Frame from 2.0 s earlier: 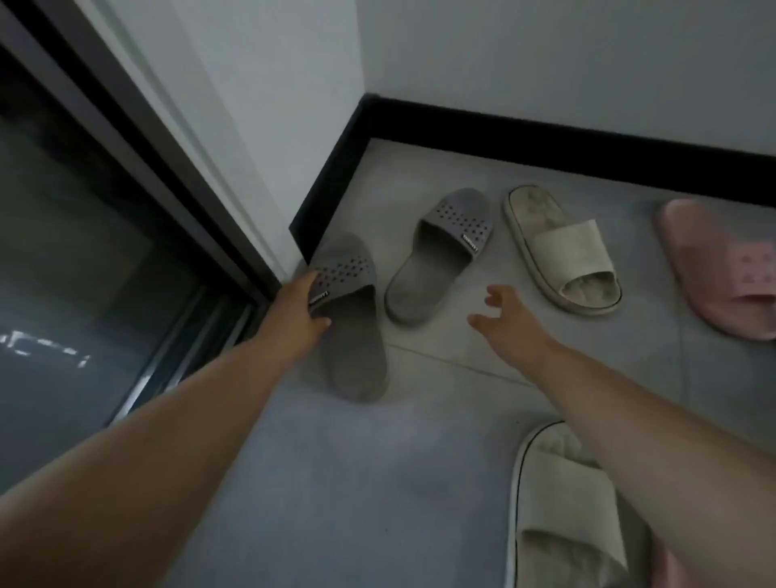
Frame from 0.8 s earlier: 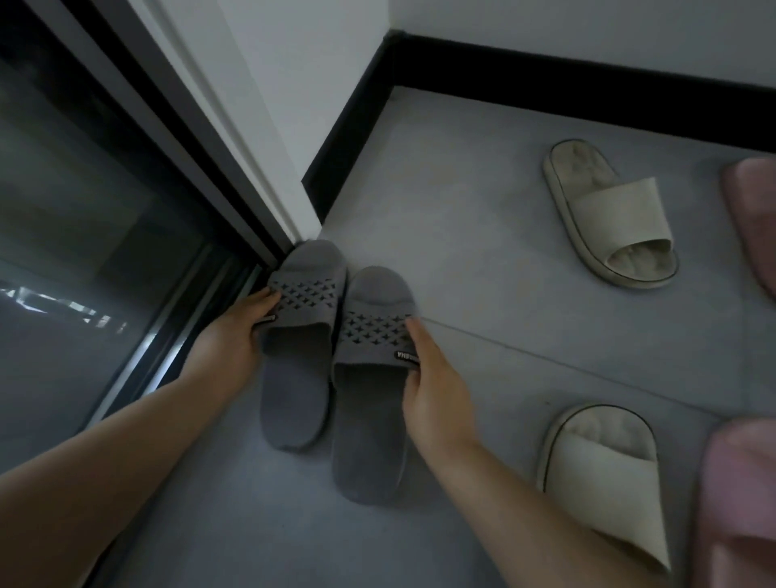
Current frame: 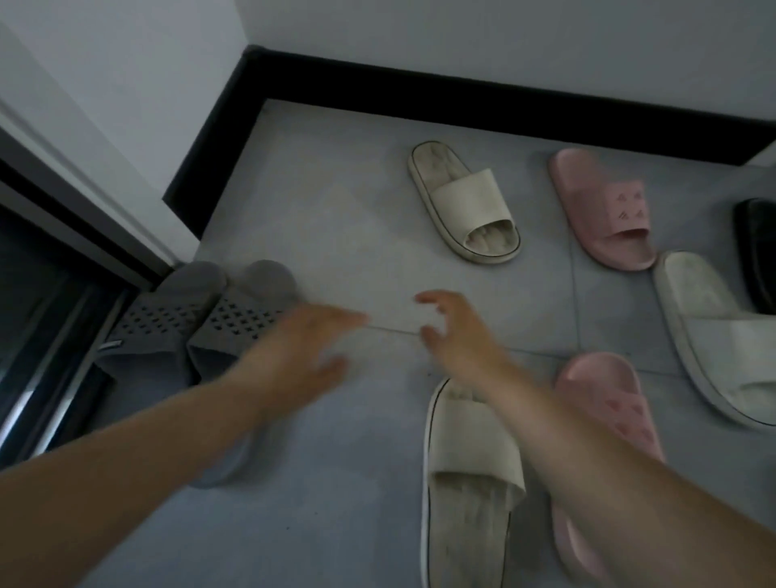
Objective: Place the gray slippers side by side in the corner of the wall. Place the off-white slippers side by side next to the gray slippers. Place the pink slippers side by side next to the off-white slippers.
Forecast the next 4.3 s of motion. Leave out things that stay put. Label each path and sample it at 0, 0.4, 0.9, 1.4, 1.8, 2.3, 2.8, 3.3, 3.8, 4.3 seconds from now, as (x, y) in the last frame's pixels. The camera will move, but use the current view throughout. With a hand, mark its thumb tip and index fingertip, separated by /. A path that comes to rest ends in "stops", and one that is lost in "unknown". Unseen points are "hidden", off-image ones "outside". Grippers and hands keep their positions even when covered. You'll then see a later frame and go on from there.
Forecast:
worn off-white slipper: (470, 491) (474, 473) (407, 448) (359, 387) (355, 371) (359, 365) stops
worn off-white slipper: (464, 202) (457, 205) (451, 258) (471, 377) (433, 375) (432, 357) stops
pink slipper: (606, 467) (606, 467) (606, 467) (606, 467) (606, 467) (602, 462) (588, 444) (536, 393) (536, 401) (551, 408)
pink slipper: (603, 210) (603, 210) (603, 210) (603, 210) (603, 210) (596, 213) (592, 243) (674, 417) (646, 485) (619, 411)
left hand: (348, 361)/(363, 310) (461, 468)/(476, 372) (383, 439)/(393, 358) (334, 376)/(348, 304) (348, 359)/(340, 291) (610, 460)/(622, 369) (593, 438)/(588, 358) (540, 389)/(546, 325) (541, 396)/(543, 321) (579, 389)/(574, 312)
right hand: (423, 331)/(414, 296) (471, 227)/(475, 168) (489, 277)/(475, 264) (511, 383)/(487, 333) (485, 423)/(474, 355) (621, 249)/(634, 191) (596, 276)/(616, 219) outside/(765, 420) (678, 490)/(680, 383) (741, 430)/(737, 321)

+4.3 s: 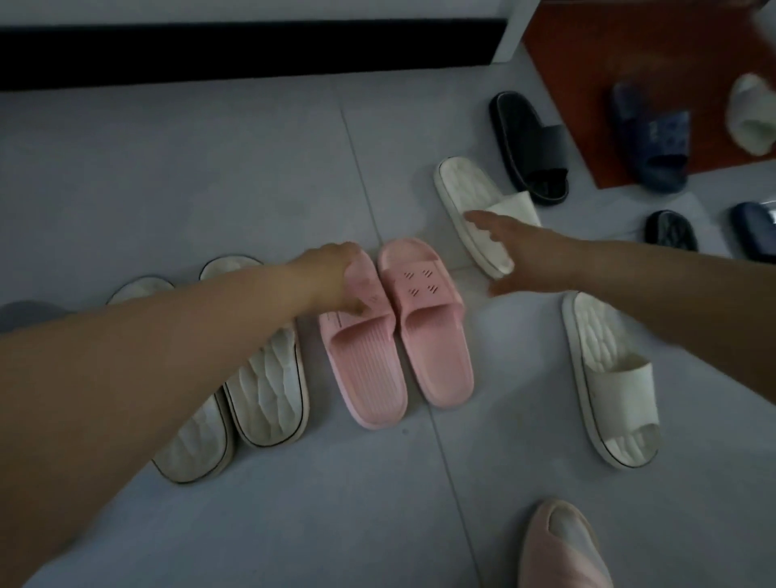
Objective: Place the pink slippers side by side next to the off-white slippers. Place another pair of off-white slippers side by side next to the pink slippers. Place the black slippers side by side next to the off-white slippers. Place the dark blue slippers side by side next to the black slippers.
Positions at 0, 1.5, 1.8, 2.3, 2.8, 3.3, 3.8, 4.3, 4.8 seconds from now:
off-white slipper with black trim: (487, 221) (519, 305) (508, 313) (513, 301) stops
off-white slipper with black trim: (612, 378) (571, 282) (553, 286) stops
black slipper with white trim: (530, 148) (530, 148) (530, 148) (530, 148) (539, 150) (556, 196) (589, 264) (595, 280) (595, 280)
black slipper with white trim: (673, 240) (673, 240) (673, 240) (673, 240) (674, 276) (656, 249) (657, 256) (669, 253) (669, 253)
left hand: (370, 314)/(357, 247) (549, 334)/(541, 277) (538, 331)/(521, 283) (585, 277)/(563, 227) (601, 204)/(578, 144) (601, 228)/(581, 177) (638, 297)/(609, 250) (698, 274)/(654, 207) (671, 177)/(655, 121)
right hand: (486, 297)/(467, 213) (596, 318)/(564, 267) (575, 318)/(545, 260) outside (706, 314)/(686, 238) (691, 284)/(658, 241) (687, 290)/(659, 239) (765, 272)/(754, 230) outside

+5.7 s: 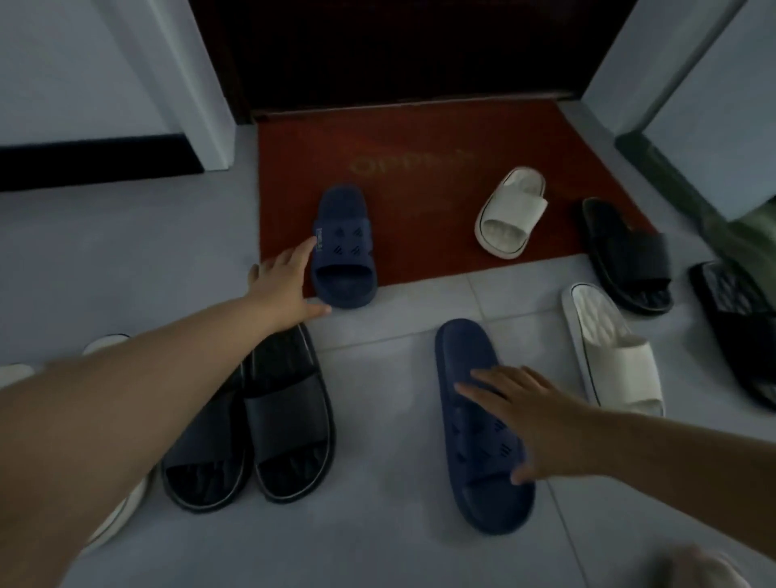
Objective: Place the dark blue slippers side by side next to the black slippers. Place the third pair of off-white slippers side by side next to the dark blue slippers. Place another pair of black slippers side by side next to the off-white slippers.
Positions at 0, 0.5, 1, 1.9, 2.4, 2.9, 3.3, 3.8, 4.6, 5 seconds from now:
dark blue slipper: (343, 246) (347, 247) (405, 371) (398, 371) stops
dark blue slipper: (483, 424) (481, 416) (473, 363) (467, 367) stops
off-white quilted slipper: (510, 212) (510, 212) (510, 212) (510, 212) (522, 224) (524, 341) (537, 345) (541, 354) stops
off-white quilted slipper: (612, 358) (612, 358) (612, 358) (612, 358) (612, 358) (612, 358) (600, 348) stops
black quilted slipper: (626, 256) (626, 256) (626, 256) (626, 256) (626, 256) (626, 256) (626, 256) (626, 256) (699, 305) (723, 310)
black quilted slipper: (737, 330) (737, 330) (737, 330) (737, 330) (737, 330) (737, 330) (737, 330) (737, 330) (737, 330) (763, 333)
left hand: (334, 306)/(311, 232) (371, 276)/(347, 218) (418, 395)/(412, 336) (528, 355)/(504, 301) (523, 355)/(500, 286) (564, 382)/(554, 313) (567, 378)/(572, 324) (622, 360)/(599, 301) (677, 359)/(650, 314) (679, 348)/(661, 303)
right hand: (501, 479)/(456, 378) (495, 411)/(478, 402) (481, 355)/(469, 356) (540, 258)/(545, 215) (533, 244)/(548, 184) (633, 402)/(617, 337) (632, 377)/(611, 335) (731, 403)/(721, 338) (717, 346)/(686, 284) outside/(753, 297)

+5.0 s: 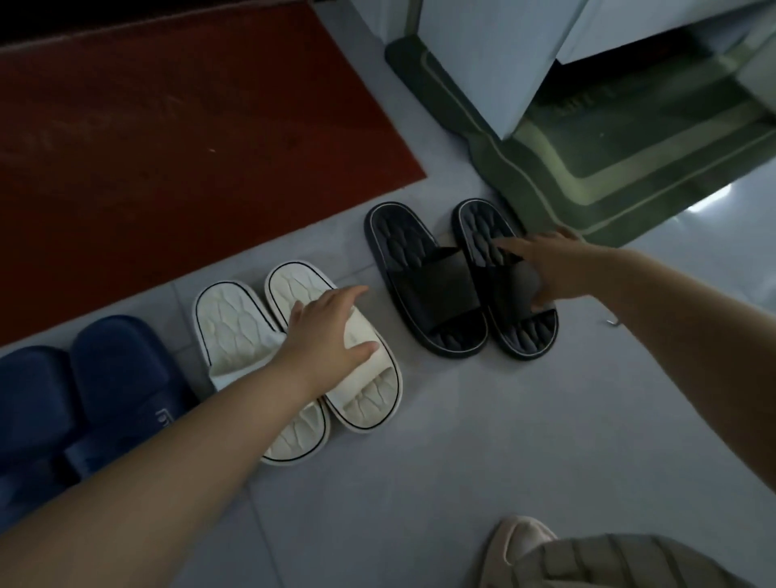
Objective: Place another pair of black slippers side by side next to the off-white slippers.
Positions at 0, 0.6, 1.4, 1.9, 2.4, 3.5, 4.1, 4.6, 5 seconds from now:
off-white quilted slipper: (257, 370) (257, 370) (257, 370) (257, 370) (259, 371) (298, 376) (370, 318) (364, 320) (349, 315)
off-white quilted slipper: (336, 346) (336, 346) (336, 346) (336, 346) (336, 346) (379, 417) (339, 439) (272, 361) (284, 361)
black quilted slipper: (426, 279) (428, 282) (509, 274) (475, 245) stops
black quilted slipper: (506, 278) (478, 250) (437, 280) (419, 265) stops
left hand: (379, 338)/(367, 283) (364, 353)/(351, 297) (352, 344)/(340, 289) (350, 355)/(338, 302) (307, 362)/(277, 301) (343, 435)/(384, 390) (338, 419)/(272, 363) (267, 337)/(260, 259) (292, 327)/(277, 271)
right hand: (527, 310)/(493, 240) (477, 301)/(435, 250) (471, 253)/(475, 243) (460, 271)/(467, 232) (388, 296)/(389, 253) (334, 332)/(248, 321) (389, 280)/(371, 240) (383, 286)/(372, 260) (373, 290)/(361, 262)

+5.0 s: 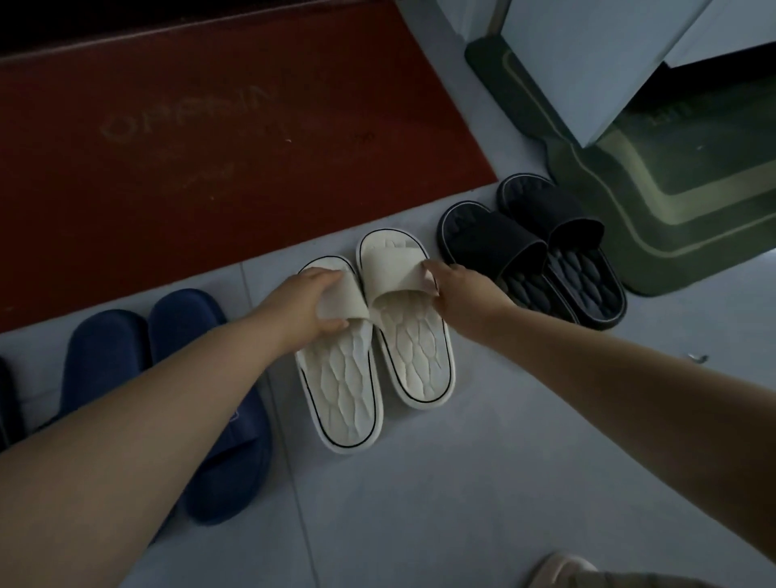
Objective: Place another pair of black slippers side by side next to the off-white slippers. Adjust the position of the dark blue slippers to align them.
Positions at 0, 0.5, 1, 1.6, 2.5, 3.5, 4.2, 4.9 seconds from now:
black slipper with white trim: (8, 406) (8, 406) (8, 406) (8, 406) (8, 406) (8, 406) (8, 406) outside
dark blue slipper: (103, 406) (103, 406) (103, 406) (103, 406) (85, 399) (214, 407) (221, 380) (224, 376)
dark blue slipper: (212, 406) (212, 406) (212, 406) (212, 406) (171, 481) (149, 409) (152, 414) (152, 402)
off-white quilted slipper: (337, 354) (335, 341) stops
black quilted slipper: (561, 250) (557, 247) (548, 256) (544, 252) (544, 252) (544, 252) hidden hidden
black quilted slipper: (502, 269) (506, 279) (492, 280) (476, 278) (476, 278) (476, 278) (476, 278) hidden
left hand: (350, 322)/(340, 264) (346, 306)/(353, 265) (338, 312)/(342, 254) (120, 345)/(140, 273) outside (73, 409)/(61, 352) (62, 467)/(64, 377) outside
right hand: (433, 293)/(423, 263) (535, 259)/(544, 264) (539, 247)/(544, 260) (452, 262)/(466, 231) (92, 422)/(110, 436) (244, 383)/(231, 317) (230, 360)/(241, 320) outside

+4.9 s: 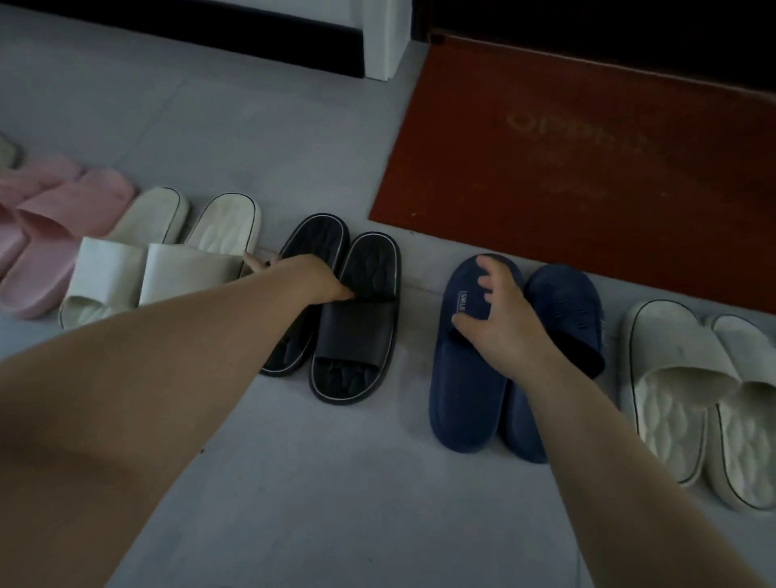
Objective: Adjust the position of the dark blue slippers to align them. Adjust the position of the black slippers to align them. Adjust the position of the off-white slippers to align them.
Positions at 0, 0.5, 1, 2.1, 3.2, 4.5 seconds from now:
off-white slipper with black trim: (200, 261) (200, 261) (200, 261) (200, 261) (200, 261) (192, 238)
black slipper with white trim: (301, 291) (370, 247) (371, 347) (365, 312) (351, 310) (351, 310)
black slipper with white trim: (358, 318) (308, 288) (296, 332) (315, 292) (284, 283) (284, 283)
left hand: (354, 300)/(304, 281) (336, 250)/(341, 250) (274, 324)/(274, 275) (289, 265)/(306, 243) (129, 256)/(168, 245) (144, 235)/(182, 229)
right hand: (450, 308)/(476, 250) (467, 288)/(492, 227) (386, 362)/(402, 299) (389, 317)/(397, 270) (207, 289)/(218, 236) (220, 241)/(274, 224)

